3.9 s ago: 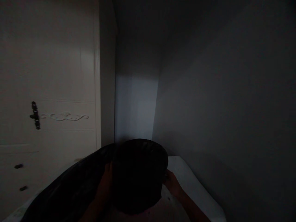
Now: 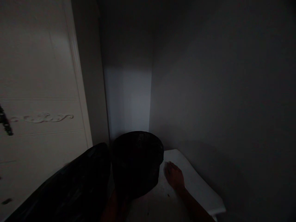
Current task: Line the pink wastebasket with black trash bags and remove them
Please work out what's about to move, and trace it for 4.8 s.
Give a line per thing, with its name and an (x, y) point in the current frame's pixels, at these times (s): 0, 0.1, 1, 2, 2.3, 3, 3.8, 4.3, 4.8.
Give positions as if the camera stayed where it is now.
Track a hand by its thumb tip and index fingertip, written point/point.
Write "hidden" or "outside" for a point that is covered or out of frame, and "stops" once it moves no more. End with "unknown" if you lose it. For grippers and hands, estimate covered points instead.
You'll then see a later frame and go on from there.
black trash bag: hidden hidden (137, 163) (139, 157) (140, 155) (142, 159) (142, 160) (142, 153) (141, 154)
right hand: (166, 168)/(166, 163) (166, 168)/(166, 163) (167, 165)/(165, 161) (161, 166)/(163, 153) (171, 150)/(169, 141) (157, 142)/(160, 148) (158, 140)/(156, 135) (150, 112)/(148, 105) (165, 115)/(162, 112)

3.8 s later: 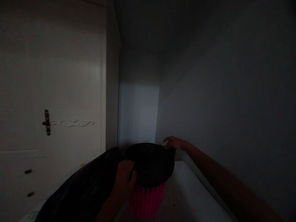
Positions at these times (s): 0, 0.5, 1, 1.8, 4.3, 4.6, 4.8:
black trash bag: (150, 165) (152, 155) (151, 158) (155, 163) (147, 160) stops
left hand: (132, 170)/(136, 164) (140, 169)/(139, 163) unknown
right hand: (165, 148)/(163, 143) (160, 123)/(158, 117) (172, 126)/(169, 123) (142, 157)/(133, 153) (147, 137)/(146, 142) (145, 137)/(146, 144) (143, 146)/(142, 145)

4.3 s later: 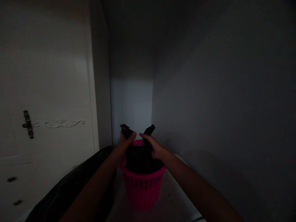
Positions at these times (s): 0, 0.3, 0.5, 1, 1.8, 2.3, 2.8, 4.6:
right hand: (140, 134)/(140, 139) (138, 134)/(139, 141) (136, 144)/(136, 142) (136, 143)/(136, 140) (138, 151)/(134, 149) (141, 146)/(139, 136) (146, 149)/(140, 139) (150, 146)/(149, 143)

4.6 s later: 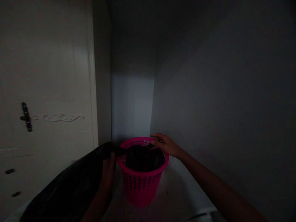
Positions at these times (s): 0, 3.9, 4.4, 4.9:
black trash bag: (143, 158) (183, 168) stops
black trash bag: (72, 188) (81, 204) (103, 173) (130, 135)
right hand: (151, 143)/(150, 140) (135, 207)/(132, 203) unknown

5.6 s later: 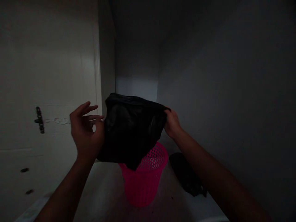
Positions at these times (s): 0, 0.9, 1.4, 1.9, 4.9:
black trash bag: (132, 129) (138, 119) (139, 132) (140, 138) (144, 176)
left hand: (105, 118)/(88, 102) (126, 124)/(128, 124) (119, 129)/(113, 128) (116, 131)/(114, 129) (126, 175)/(127, 160)
right hand: (161, 110)/(158, 108) (166, 113)/(162, 111) (168, 124)/(168, 120) (174, 126)/(173, 122) (136, 156)/(138, 156)

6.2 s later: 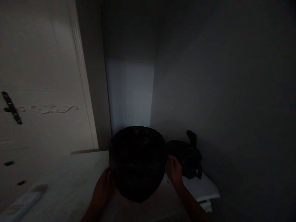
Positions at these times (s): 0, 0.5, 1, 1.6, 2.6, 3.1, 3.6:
black trash bag: (138, 163) (137, 164) (137, 165) (137, 164) (137, 153) (139, 143) (144, 143)
left hand: (110, 172)/(113, 167) (114, 184)/(119, 177) (113, 185)/(118, 178) (114, 184)/(119, 179) (112, 160)/(106, 144) (114, 148)/(114, 136) (124, 151)/(118, 137)
right hand: (169, 158)/(165, 158) (165, 160)/(162, 163) (165, 160)/(162, 164) (165, 160)/(162, 164) (169, 147)/(165, 140) (164, 137)/(163, 132) (166, 129)/(164, 126)

